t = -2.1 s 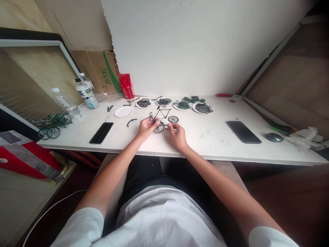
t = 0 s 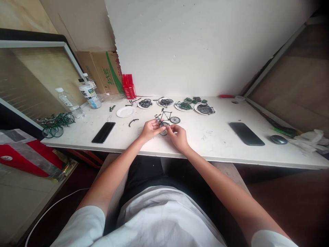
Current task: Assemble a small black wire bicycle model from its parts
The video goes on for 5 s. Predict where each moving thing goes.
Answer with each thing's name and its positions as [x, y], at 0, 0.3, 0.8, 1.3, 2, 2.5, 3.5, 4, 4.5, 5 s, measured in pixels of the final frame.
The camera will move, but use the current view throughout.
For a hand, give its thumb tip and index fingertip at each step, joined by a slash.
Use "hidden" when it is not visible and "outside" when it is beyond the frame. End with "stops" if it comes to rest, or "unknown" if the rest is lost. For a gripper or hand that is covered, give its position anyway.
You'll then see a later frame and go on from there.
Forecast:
small black wire bicycle model: [164, 121] [164, 120] [163, 119] [154, 115] stops
left hand: [165, 128]/[164, 120] [166, 129]/[165, 119] [165, 128]/[163, 118] [159, 122]/[154, 115] stops
right hand: [167, 126]/[167, 131] [167, 125]/[168, 130] [172, 123]/[169, 128] [177, 124]/[175, 124] [174, 130]/[170, 125] [173, 136]/[166, 127] [172, 131]/[169, 125] [163, 123]/[163, 124] [163, 122]/[163, 124] [171, 118]/[167, 118]

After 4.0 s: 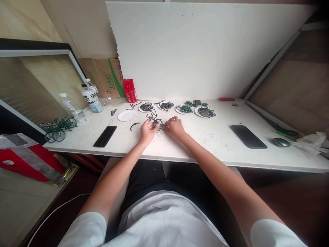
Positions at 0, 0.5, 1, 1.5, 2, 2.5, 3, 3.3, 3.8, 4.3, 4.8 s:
small black wire bicycle model: [155, 119] [154, 119] [155, 119] [158, 121] [160, 123] stops
left hand: [160, 125]/[154, 118] [160, 124]/[154, 118] [160, 124]/[154, 119] [163, 126]/[159, 120] [166, 128]/[160, 122] stops
right hand: [164, 126]/[164, 127] [164, 126]/[164, 127] [171, 121]/[168, 121] [167, 127]/[167, 129] stops

